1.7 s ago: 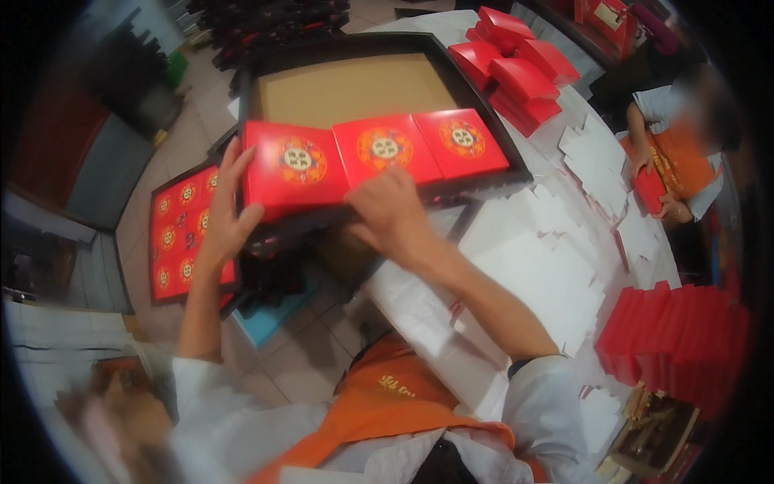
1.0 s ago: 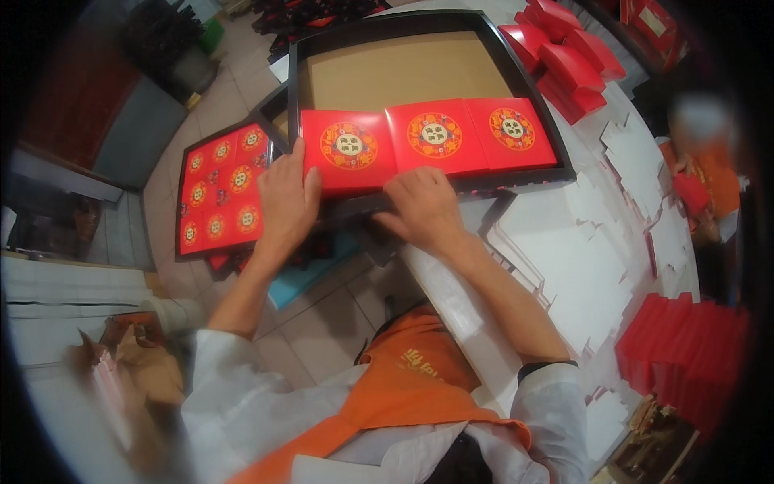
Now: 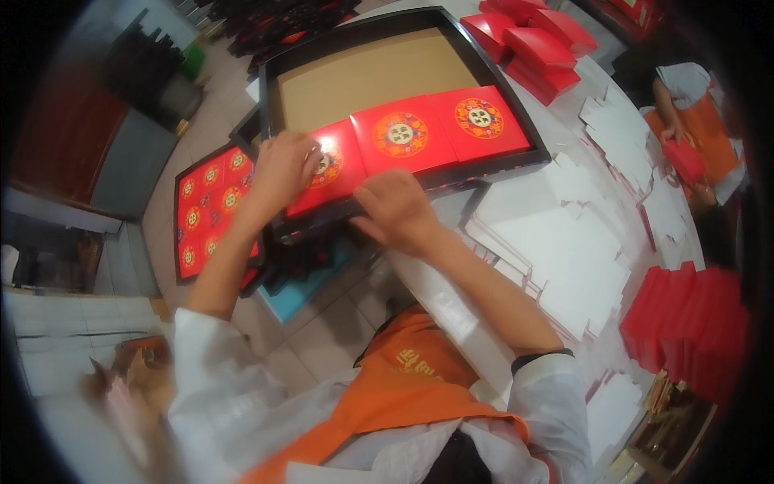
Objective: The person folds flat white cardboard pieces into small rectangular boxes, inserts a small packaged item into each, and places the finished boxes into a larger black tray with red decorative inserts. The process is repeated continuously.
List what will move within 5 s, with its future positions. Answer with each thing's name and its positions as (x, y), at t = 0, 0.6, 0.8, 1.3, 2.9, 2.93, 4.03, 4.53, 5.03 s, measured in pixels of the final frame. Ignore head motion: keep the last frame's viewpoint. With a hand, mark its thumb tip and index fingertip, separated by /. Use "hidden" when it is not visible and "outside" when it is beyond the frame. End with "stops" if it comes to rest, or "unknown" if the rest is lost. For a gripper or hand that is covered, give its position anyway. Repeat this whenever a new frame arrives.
large rectangular red box with emblem: hidden hidden hidden hidden (538, 272) (537, 272) (418, 67) (422, 76) (437, 71)
large rectangular red box with emblem: hidden hidden hidden hidden (545, 273) (544, 273) (560, 321) (545, 314) (602, 130)
left hand: (321, 151)/(319, 139) (424, 99)/(417, 94) (425, 106)/(416, 98) (467, 83)/(466, 64) (522, 283)/(522, 261) (518, 282)/(519, 265) (386, 93)/(409, 69) (388, 78)/(377, 67) (445, 112)/(466, 99)
right hand: (363, 220)/(363, 198) (352, 225)/(363, 207) (348, 223)/(358, 203) (668, 391)/(691, 394) (564, 346)/(585, 320) (564, 347)/(587, 319) (562, 295)/(550, 281) (559, 299)/(545, 282) (602, 206)/(632, 180)

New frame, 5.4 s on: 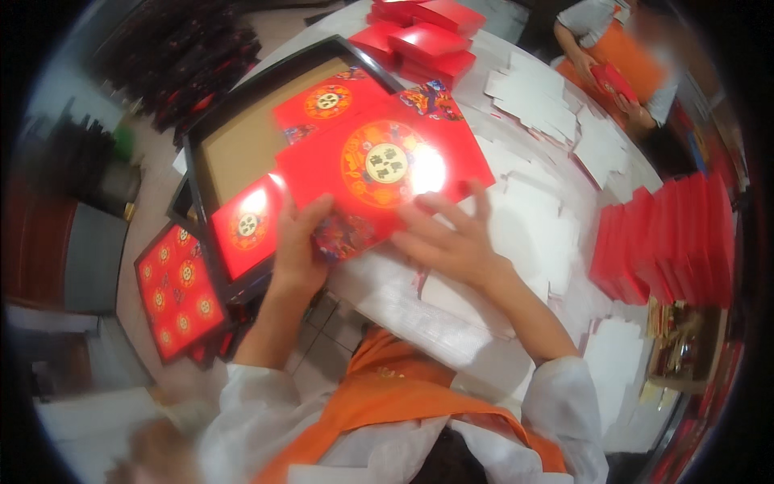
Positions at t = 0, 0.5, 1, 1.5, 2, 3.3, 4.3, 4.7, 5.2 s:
large rectangular red box with emblem: (385, 166) (209, 161) (243, 148) (251, 143) (239, 160) stops
red and white folding box blank: hidden hidden hidden hidden (515, 216) (513, 254) (525, 230) (527, 293) (495, 318)
left hand: (325, 192)/(321, 177) (168, 166)/(165, 159) (197, 164)/(198, 167) (279, 96)/(271, 91) (300, 110)/(282, 109) (433, 236)/(422, 202) (452, 169)/(446, 163) (389, 229)/(432, 211) (480, 303)/(469, 290)
right hand: (407, 238)/(400, 234) (412, 164)/(412, 140) (411, 169)/(409, 151) (410, 179)/(410, 156) (403, 194)/(402, 156) (575, 303)/(588, 287) (586, 296)/(598, 282) (580, 305)/(591, 284) (550, 303)/(536, 291)

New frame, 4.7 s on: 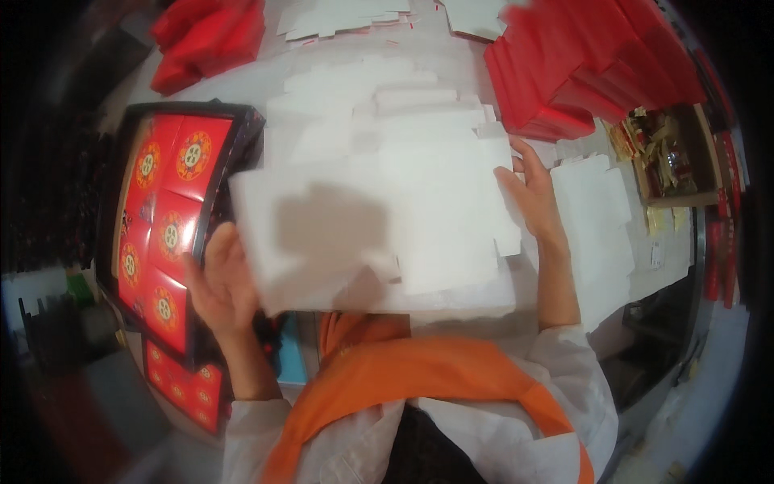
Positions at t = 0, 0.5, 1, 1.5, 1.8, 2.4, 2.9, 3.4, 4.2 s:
red and white folding box blank: (387, 218) (392, 252) (393, 261) (390, 272) (388, 276) (380, 269) (399, 265) (393, 309) (392, 305)
left hand: (196, 269)/(226, 217) (373, 243)/(355, 236) (377, 252)/(365, 246) (384, 258)/(380, 244) (384, 259)/(380, 250) (370, 247)/(368, 235) (345, 217)/(319, 183) (350, 281)/(349, 274) (369, 270)/(362, 257)
right hand: (500, 174)/(503, 142) (447, 199)/(430, 191) (428, 230)/(411, 218) (418, 245)/(402, 222) (421, 256)/(405, 229) (429, 267)/(409, 236) (437, 225)/(440, 176) (431, 259)/(420, 246) (426, 255)/(420, 246)

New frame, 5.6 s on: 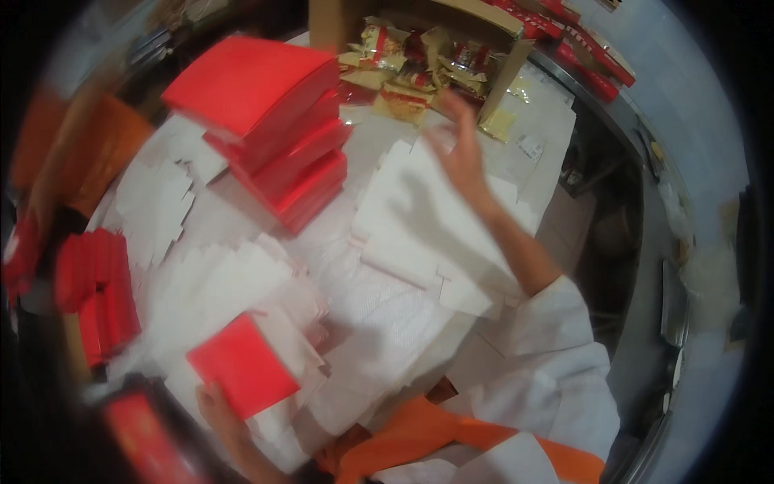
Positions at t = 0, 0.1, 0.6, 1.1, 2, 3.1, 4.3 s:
red and white folding box blank: (244, 365) (244, 365) (242, 370) (243, 372) (245, 363) (252, 348) (291, 391)
small yellow snack packet: (497, 123) (499, 130) (503, 149) (507, 157) (511, 167) (503, 203) hidden
brown cardboard carton of snack packets: (423, 51) (423, 51) (432, 60) (432, 87) (477, 92) stops
left hand: (214, 382)/(220, 387) (211, 378)/(222, 380) (213, 382)/(219, 375) (222, 385)/(215, 372) (210, 377)/(216, 369) (222, 367)/(206, 351) (288, 429)/(254, 412)
right hand: (422, 131)/(445, 95) (473, 83)/(498, 71) (498, 109)/(503, 111) (504, 161)/(511, 133) (506, 154)/(521, 156) (526, 202)/(514, 198) (312, 365)/(290, 339)

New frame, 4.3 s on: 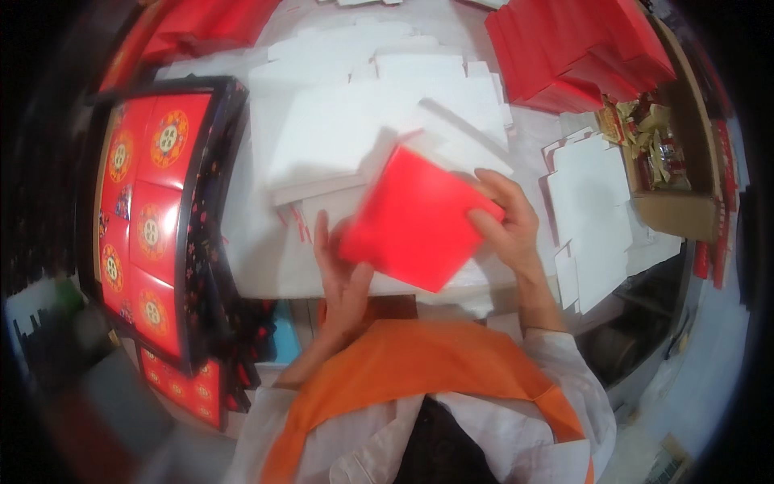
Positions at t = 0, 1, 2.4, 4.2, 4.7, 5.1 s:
red and white folding box blank: (420, 220) (410, 294) (408, 299) (414, 262) (80, 156) (88, 176)
left hand: (368, 258)/(331, 212) (382, 266)/(374, 252) (369, 271)/(383, 264) (364, 337)/(402, 292) (116, 199)/(66, 151) (103, 202)/(84, 164)
right hand: (469, 213)/(475, 173) (445, 253)/(443, 245) (439, 257)/(437, 255) (469, 174)/(461, 181) (357, 97)/(344, 90) (352, 132)/(346, 127)

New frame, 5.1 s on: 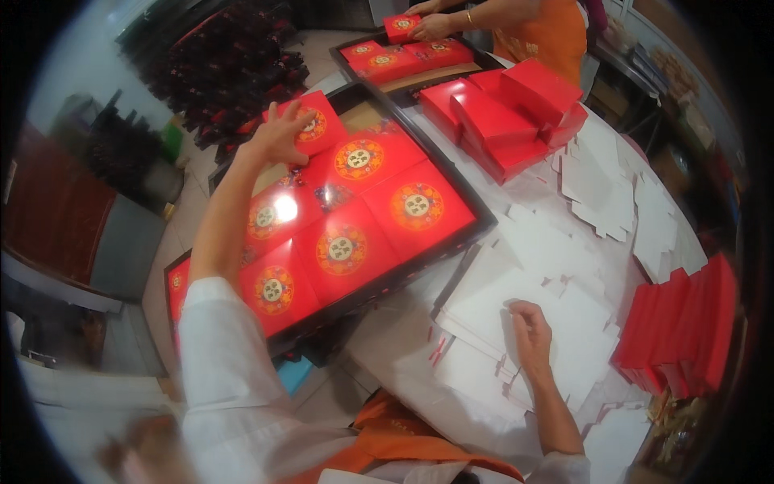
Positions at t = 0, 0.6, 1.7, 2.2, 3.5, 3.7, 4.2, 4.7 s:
red and white folding box blank: (308, 125) (333, 125) (347, 109) (365, 122) stops
red and white folding box blank: (526, 317) (526, 317) (526, 317) (526, 317) (531, 332) (525, 318) (519, 383) (502, 406)
left hand: (300, 158)/(312, 111) (322, 154)/(337, 116) (339, 124)/(330, 101) (444, 279)/(438, 252) (462, 268)/(458, 263) (443, 276)/(442, 267) (441, 350)/(477, 321) (497, 395)/(489, 379)
right hand: (518, 316)/(517, 309) (517, 315)/(515, 309) (544, 315)/(541, 305) (592, 376)/(610, 364) (589, 373)/(598, 359) (595, 384)/(610, 369) (587, 399)/(604, 379) (551, 406)/(546, 390)

